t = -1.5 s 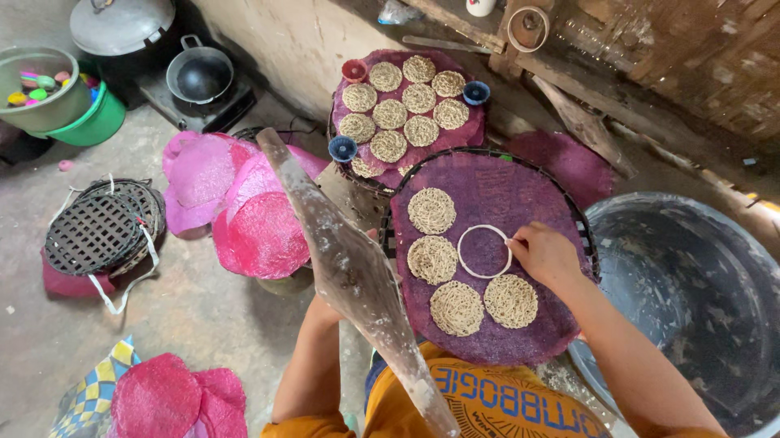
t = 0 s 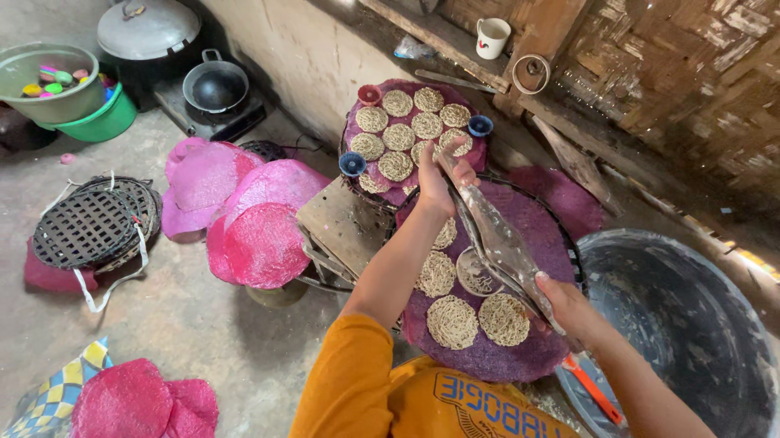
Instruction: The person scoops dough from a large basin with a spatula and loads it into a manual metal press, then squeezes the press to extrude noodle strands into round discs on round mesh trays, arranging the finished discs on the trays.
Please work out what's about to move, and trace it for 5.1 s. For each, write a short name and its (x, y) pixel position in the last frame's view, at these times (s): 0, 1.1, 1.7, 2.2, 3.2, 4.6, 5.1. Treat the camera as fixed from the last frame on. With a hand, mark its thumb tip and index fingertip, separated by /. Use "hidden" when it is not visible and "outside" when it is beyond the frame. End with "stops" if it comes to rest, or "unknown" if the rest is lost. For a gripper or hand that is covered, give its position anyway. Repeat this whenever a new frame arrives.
press barrel half with two handles: (494, 253) (634, 276) (558, 308) (514, 289) (590, 343) (582, 261) (612, 316)
press plunger half with pale piston: (502, 243) (674, 284) outside (636, 330) (593, 396) (581, 352) (597, 385)
long wooden dough spatula: (652, 402) (652, 402) hidden hidden (764, 432) (675, 359) (664, 340)
left hand: (430, 129)/(471, 126) (609, 291)/(607, 275) (554, 316)/(570, 289) (553, 309)/(562, 296) (587, 366)/(607, 322) (589, 264)/(590, 243) (618, 336)/(644, 294)
right hand: (527, 263)/(513, 307) (683, 272)/(678, 253) outside (601, 357)/(618, 337) outside/(761, 430) (679, 404)/(680, 377) (659, 352)/(663, 343)

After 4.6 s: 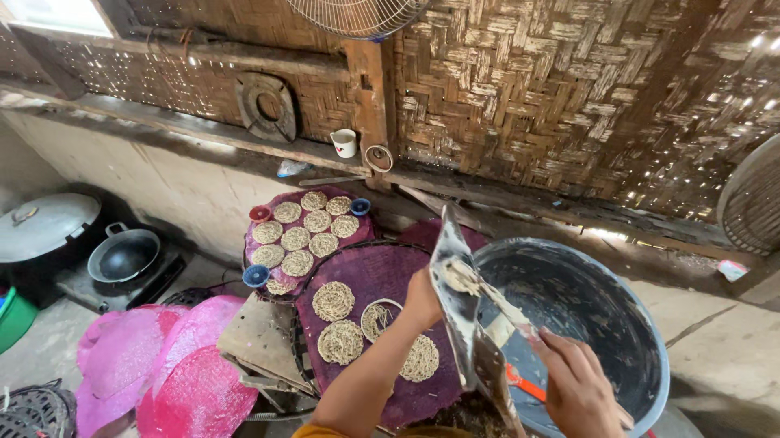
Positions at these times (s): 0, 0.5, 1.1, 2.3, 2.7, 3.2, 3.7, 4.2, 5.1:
press barrel half with two handles: (457, 282) (486, 315) (479, 308) (475, 306) (476, 302) (466, 291) (492, 303) (480, 296) (441, 270)
press plunger half with pale piston: (490, 359) (500, 379) (496, 369) (487, 367) (489, 366) (483, 363) (497, 361) (490, 356) (474, 349)
long wooden dough spatula: (524, 326) (521, 316) (534, 313) (551, 315) (551, 327) (561, 346) (590, 307) (583, 303) (530, 314)
left hand: (462, 283)/(458, 266) (495, 329)/(498, 288) (484, 319)/(484, 290) (481, 317)/(483, 279) (482, 311)/(480, 277) (474, 304)/(471, 274) (491, 312)/(490, 283) (482, 301)/(477, 277) (452, 276)/(457, 264)
right hand: (560, 365)/(544, 341) (534, 330)/(535, 321) (557, 338)/(553, 320) (571, 334)/(574, 314) (563, 337)/(565, 319) (589, 365)/(582, 342) (612, 321)/(618, 302) (537, 317)/(520, 292) (551, 338)/(546, 327)

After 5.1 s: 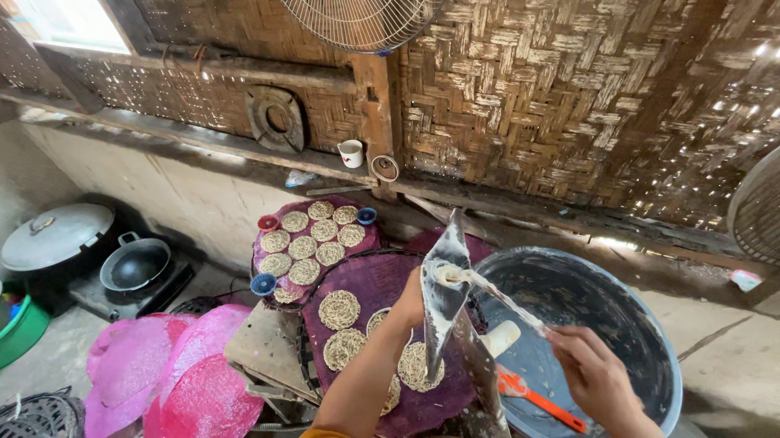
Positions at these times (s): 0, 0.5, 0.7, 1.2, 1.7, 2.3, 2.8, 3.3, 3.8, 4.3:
press barrel half with two handles: (446, 279) (475, 298) (480, 301) (479, 300) (468, 298) (486, 309) (462, 295) (470, 299) stops
press plunger half with pale piston: (480, 359) (492, 374) (495, 378) (494, 373) (490, 371) (499, 380) (484, 368) (490, 371) stops
long wooden dough spatula: (536, 324) (529, 330) (519, 311) (521, 306) (527, 315) (520, 306) (559, 321) (540, 289) (563, 318) (562, 326)
left hand: (458, 285)/(462, 273) (484, 312)/(485, 291) (488, 314)/(489, 291) (487, 313)/(487, 284) (475, 311)/(478, 289) (492, 321)/(493, 295) (471, 310)/(474, 291) (479, 311)/(483, 291) stops
right hand: (558, 348)/(553, 337) (540, 338)/(533, 325) (529, 322)/(523, 309) (533, 322)/(532, 302) (543, 340)/(540, 323) (537, 323)/(528, 312) (578, 341)/(575, 324) (557, 307)/(562, 290) (588, 334)/(587, 313) (583, 346)/(581, 323)

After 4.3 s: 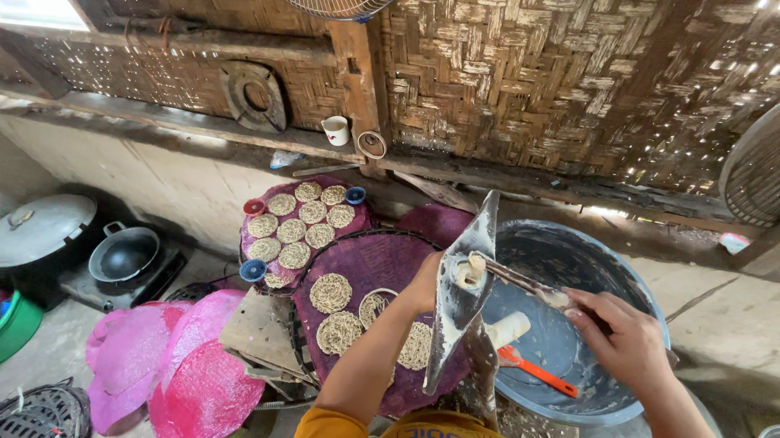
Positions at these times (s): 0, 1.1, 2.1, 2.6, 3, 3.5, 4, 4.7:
press barrel half with two handles: (466, 277) (467, 275) (463, 277) (462, 278) (472, 283) (480, 285) (457, 274) (473, 280)
long wooden dough spatula: (555, 298) (543, 323) (554, 333) (553, 342) (542, 324) (509, 278) (549, 304) (536, 299)
left hand: (472, 288)/(473, 264) (475, 289)/(474, 258) (471, 293)/(472, 265) (472, 289)/(472, 266) (478, 298)/(481, 259) (487, 298)/(487, 259) (466, 283)/(470, 265) (477, 294)/(478, 263)
right hand: (575, 316)/(573, 294) (564, 346)/(558, 316) (580, 360)/(573, 335) (574, 356)/(561, 349) (554, 332)/(538, 324) (524, 302)/(529, 278) (567, 324)/(569, 302) (553, 318)/(557, 301)

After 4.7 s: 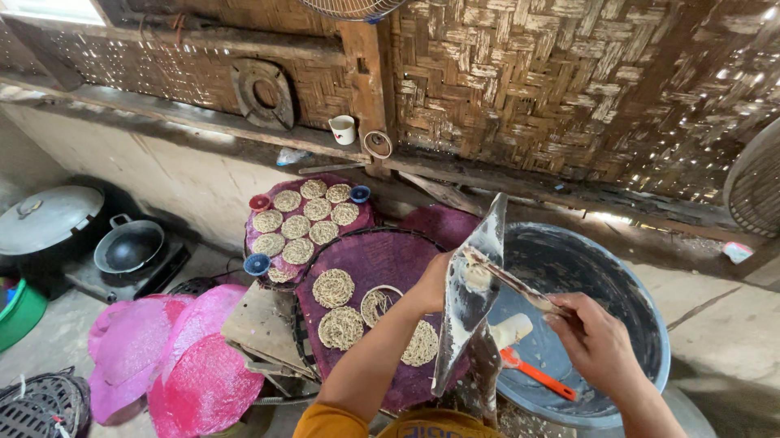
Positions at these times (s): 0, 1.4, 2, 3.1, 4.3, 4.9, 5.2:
press barrel half with two handles: (474, 280) (457, 275) (318, 243) (330, 243) (389, 248) (335, 284) (372, 326)
press plunger half with pale piston: (486, 348) (477, 343) (385, 342) (398, 336) (448, 317) (464, 357) (494, 298)
long wooden dough spatula: (536, 299) (551, 307) (496, 319) (488, 341) (587, 283) hidden hidden
left hand: (478, 293)/(480, 263) (462, 290)/(465, 261) (326, 274)/(328, 264) (339, 272)/(343, 261) (403, 241)/(407, 230) (374, 299)/(378, 238) (389, 333)/(391, 290)
right hand: (553, 319)/(558, 302) (577, 331)/(571, 317) (512, 330)/(513, 311) (498, 351)/(494, 333) (606, 305)/(601, 299) (503, 310)/(464, 328) (528, 308)/(461, 302)

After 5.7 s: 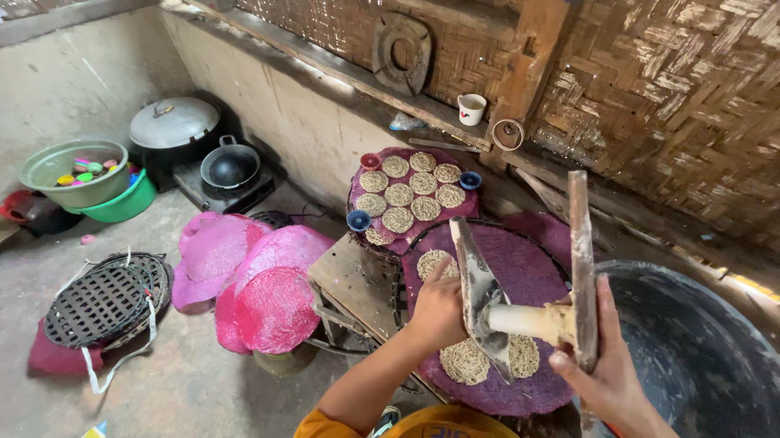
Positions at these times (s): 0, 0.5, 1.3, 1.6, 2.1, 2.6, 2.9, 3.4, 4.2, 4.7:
press barrel half with two handles: (483, 307) (476, 292) (517, 289) (498, 290) (517, 302) (506, 305) (508, 314) (450, 278) (299, 268) (296, 270)
press plunger half with pale piston: (575, 316) (508, 286) (554, 286) (533, 285) (541, 303) (527, 303) (531, 314) (456, 273) (295, 257) (294, 259)
left hand: (479, 317)/(481, 291) (478, 307)/(481, 272) (490, 151)/(540, 152) (474, 161)/(516, 161) (491, 175)/(524, 181) (475, 172)/(508, 183) (483, 180)/(524, 190) (469, 284)/(471, 261) (356, 239)/(346, 263) (342, 237)/(336, 259)
right hand: (555, 358)/(612, 282) (495, 345)/(532, 271) (574, 322)/(546, 331) (543, 326)/(532, 333) (564, 359)/(561, 373) (531, 349)/(531, 362) (552, 369)/(544, 385) (501, 301)/(506, 286) (492, 345)/(507, 299) (513, 306)/(522, 294)

